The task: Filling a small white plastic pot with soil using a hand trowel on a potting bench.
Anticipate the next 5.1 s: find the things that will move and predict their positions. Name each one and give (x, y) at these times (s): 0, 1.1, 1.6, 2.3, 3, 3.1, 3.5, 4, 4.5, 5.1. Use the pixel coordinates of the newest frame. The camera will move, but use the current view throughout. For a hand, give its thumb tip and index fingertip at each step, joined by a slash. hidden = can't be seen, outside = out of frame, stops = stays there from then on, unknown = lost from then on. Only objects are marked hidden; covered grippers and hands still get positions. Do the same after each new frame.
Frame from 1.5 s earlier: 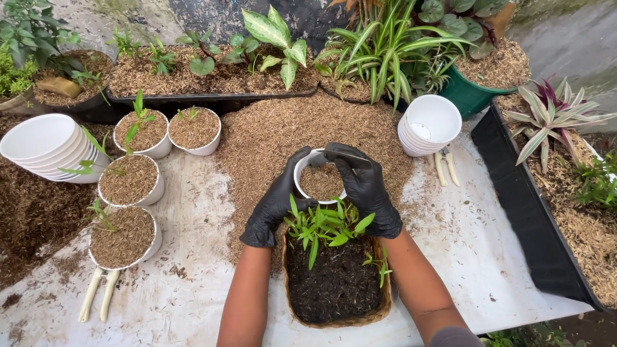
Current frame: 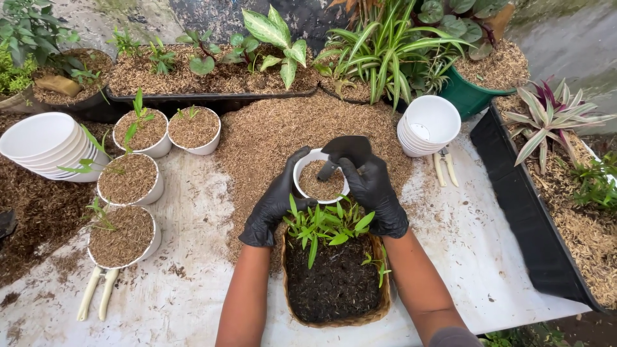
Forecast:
dark metal hand trowel: (341, 155) (363, 152) (432, 186) (433, 190) (385, 178) (376, 181) (435, 184) (428, 210) (421, 188) (412, 169)
right hand: (342, 155)/(336, 154) (350, 156)/(354, 152) (437, 210)/(448, 190) (440, 198)/(437, 193) (396, 196)/(395, 176) (388, 193)/(391, 178) (449, 198)/(452, 185) (439, 221)/(436, 211) (435, 202)/(431, 193) (424, 185)/(430, 168)

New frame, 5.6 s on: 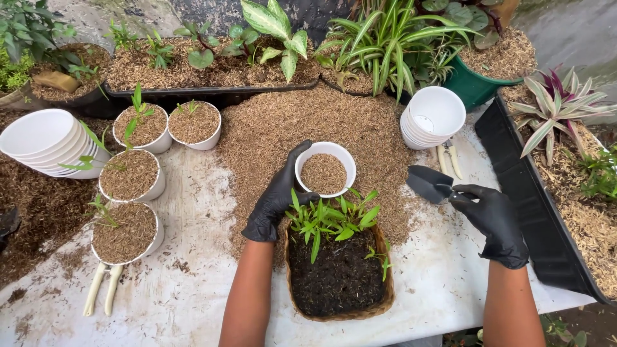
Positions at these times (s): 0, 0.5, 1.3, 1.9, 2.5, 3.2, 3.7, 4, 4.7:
dark metal hand trowel: (441, 189) (431, 191) (430, 168) (430, 198) (391, 171) (444, 178) (432, 193) (415, 175) (449, 196)
right hand: (454, 200)/(454, 191) (447, 203)/(442, 194) (444, 179)/(447, 167) (441, 205)/(436, 198) (405, 182)/(403, 164) (457, 188)/(458, 179) (448, 202)/(442, 195) (431, 187)/(426, 179) (468, 206)/(466, 199)

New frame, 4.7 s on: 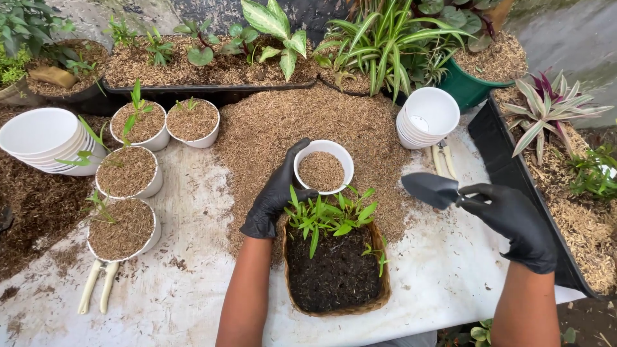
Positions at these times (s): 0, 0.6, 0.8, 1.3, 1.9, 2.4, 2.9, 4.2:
dark metal hand trowel: (443, 194) (422, 199) (431, 190) (382, 162) (436, 192) (430, 186) (386, 140) (347, 139)
right hand: (462, 203)/(460, 197) (434, 208)/(429, 203) (444, 200)/(440, 195) (396, 173)/(399, 158) (448, 202)/(449, 193) (443, 197)/(440, 190) (399, 154)/(405, 135) (339, 146)/(334, 141)

